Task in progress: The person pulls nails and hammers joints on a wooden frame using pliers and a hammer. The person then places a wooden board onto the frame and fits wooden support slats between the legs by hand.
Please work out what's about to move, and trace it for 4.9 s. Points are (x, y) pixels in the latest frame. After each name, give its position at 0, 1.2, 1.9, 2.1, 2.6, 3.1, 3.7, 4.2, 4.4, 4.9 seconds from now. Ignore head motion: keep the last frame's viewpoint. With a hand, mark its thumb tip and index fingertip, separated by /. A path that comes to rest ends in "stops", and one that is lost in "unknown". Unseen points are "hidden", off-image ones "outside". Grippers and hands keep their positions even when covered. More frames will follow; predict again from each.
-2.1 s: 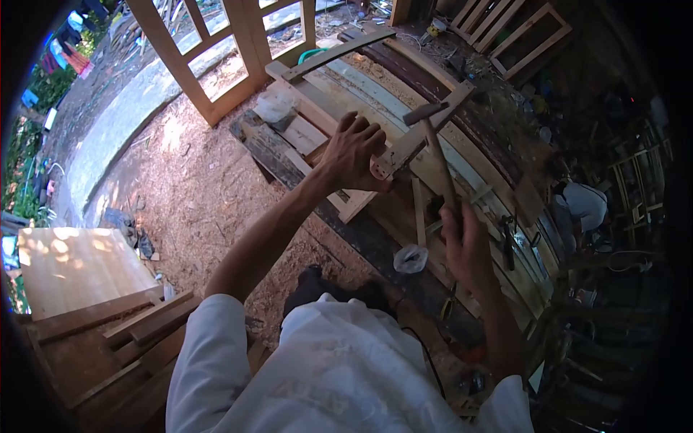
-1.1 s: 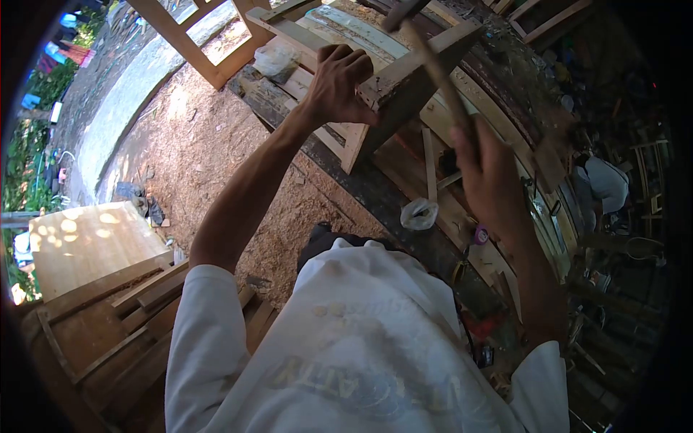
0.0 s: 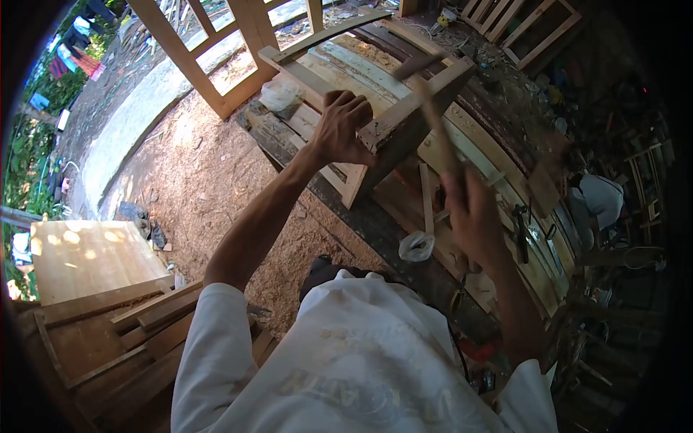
hammer with light wooden handle: (442, 135) (420, 163) (411, 157) (442, 124) (435, 140) (441, 139) (422, 155) (474, 127) (418, 154) (458, 138)
right hand: (439, 181)/(446, 190) (423, 192)/(430, 195) (424, 189)/(439, 193) (447, 170)/(458, 172) (434, 183)/(445, 186) (444, 172)/(445, 180) (432, 183)/(439, 192) (460, 165)/(457, 181) (430, 184)/(438, 187) (448, 173)/(446, 184)

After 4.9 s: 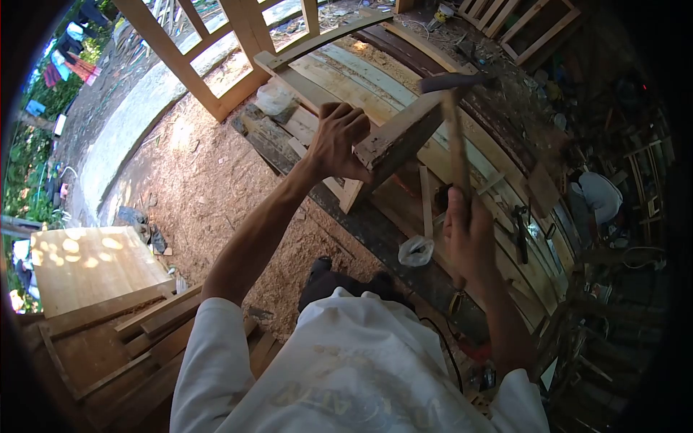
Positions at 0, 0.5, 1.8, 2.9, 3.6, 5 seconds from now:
hammer with light wooden handle: (459, 157) (419, 175) (457, 158) (460, 156) (495, 148) (467, 120)
right hand: (448, 194)/(446, 202) (433, 197)/(435, 210) (444, 194)/(433, 203) (444, 196)/(445, 194) (474, 187)/(474, 187) (459, 183)/(468, 194)

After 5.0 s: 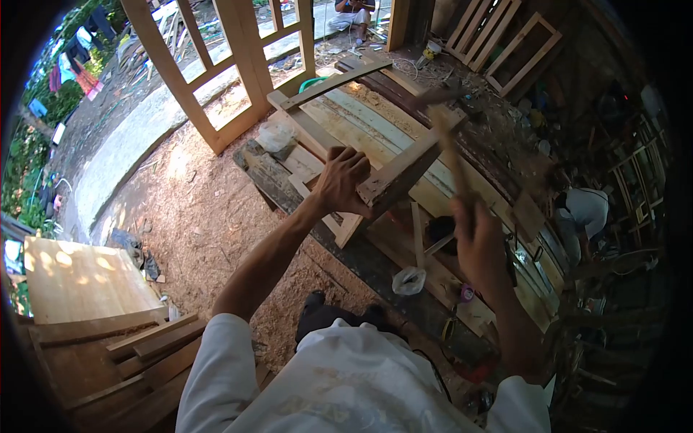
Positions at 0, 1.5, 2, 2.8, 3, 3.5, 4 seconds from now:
hammer with light wooden handle: (454, 160) (423, 183) (447, 216) (486, 216) (485, 212) (465, 197) (436, 179)
small wooden table frame with dark top: (363, 143) (353, 145) (354, 165) (412, 182) (401, 182) (367, 168) (347, 162)
left hand: (376, 211)/(362, 175) (352, 183)/(345, 161) (333, 120)/(328, 104) (353, 161)/(333, 150) (342, 157)/(322, 148) (320, 113)/(320, 125) (379, 203)/(385, 176)
right hand: (448, 212)/(455, 221) (391, 186)/(400, 201) (424, 208)/(421, 212) (460, 207)/(462, 215) (455, 206)/(458, 213) (447, 187)/(445, 198) (418, 161)/(418, 176)

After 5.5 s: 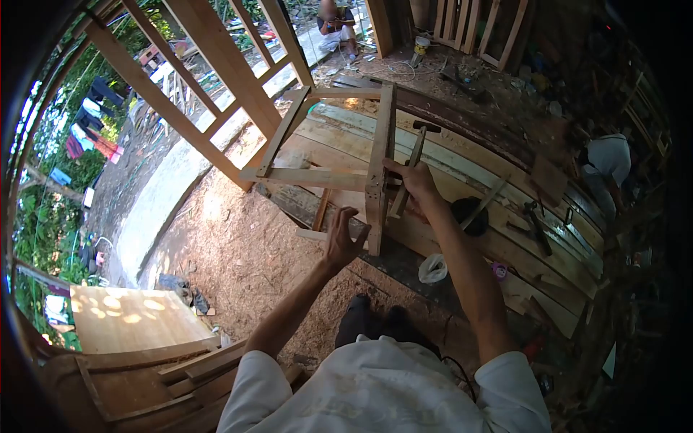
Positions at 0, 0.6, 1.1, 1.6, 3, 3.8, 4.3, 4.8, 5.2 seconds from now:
hammer with light wooden handle: (414, 162) (414, 174) (439, 163) (447, 179) (437, 156) (427, 192) (432, 190) (431, 199) (430, 198)
small wooden table frame with dark top: (338, 165) (350, 157) (386, 156) (388, 140) (358, 122) (347, 139) (352, 138) stops
left hand: (367, 226)/(358, 209) (369, 125)/(375, 134) (416, 86)/(410, 91) (405, 53)/(408, 60) (307, 123)/(313, 125) (286, 137)/(291, 140) (288, 131)/(293, 134) (287, 138)/(287, 137) (299, 137)/(289, 133)
right hand: (386, 161)/(391, 170) (386, 197)/(400, 181) (398, 184)/(411, 176) (410, 184)/(437, 171) (419, 149)/(431, 159) (411, 184)/(419, 195) (417, 182)/(420, 189) (416, 192)/(420, 203) (415, 195)/(420, 202)

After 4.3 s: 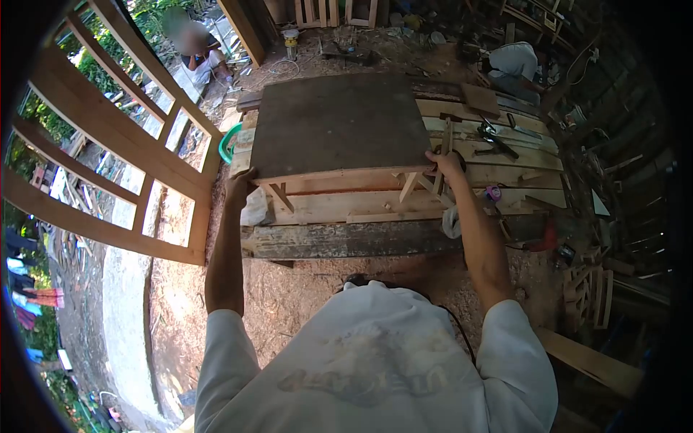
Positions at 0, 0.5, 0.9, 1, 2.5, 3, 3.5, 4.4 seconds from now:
hammer with light wooden handle: (444, 153) (448, 161) (445, 161) (446, 161) (445, 112) (443, 116) (443, 118) (450, 114)
small wooden table frame with dark top: (339, 139) (341, 139) (340, 136) (342, 132) (404, 93) stops
left hand: (253, 167)/(257, 168) (256, 175)/(253, 175) (270, 167)/(253, 170) (275, 168)/(256, 167) (412, 112)/(417, 91) stops
right hand: (427, 152)/(430, 157) (431, 162)/(439, 169) (429, 164)/(437, 169) (430, 164)/(437, 169) (432, 110)/(436, 115) (430, 114)/(427, 114) (431, 113)/(429, 118) (435, 111)/(432, 113)

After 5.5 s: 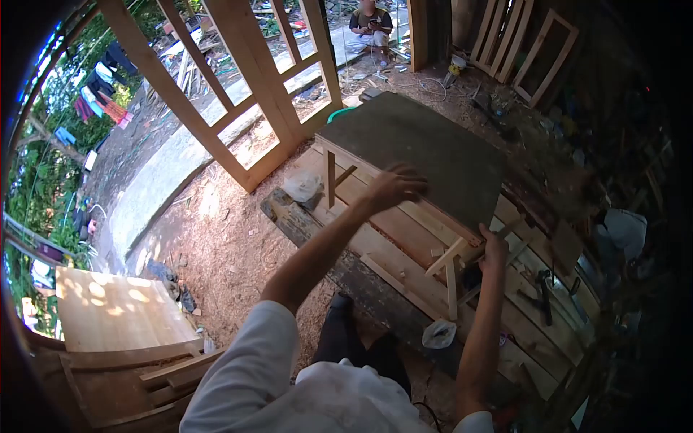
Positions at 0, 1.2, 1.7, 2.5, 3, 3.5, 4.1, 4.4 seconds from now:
hammer with light wooden handle: (496, 237) (507, 237) (475, 245) (455, 248) (480, 241) (458, 274) (482, 323) (495, 342)
small wooden table frame with dark top: (412, 175) (403, 195) (380, 187) (369, 190) (380, 206) (393, 207) (406, 210) (432, 228)
left hand: (418, 200)/(427, 188) (334, 104)/(335, 122) (319, 119)/(320, 136) (284, 225)/(286, 218) (301, 157)/(304, 161) (332, 150)/(337, 146) (386, 245)/(392, 241) (414, 341)/(421, 339)
right hand: (484, 222)/(482, 229) (506, 213)/(501, 221) (463, 235)/(459, 238) (453, 245)/(437, 247) (485, 211)/(470, 206) (465, 250)/(456, 249) (478, 322)/(482, 323) (488, 353)/(493, 351)

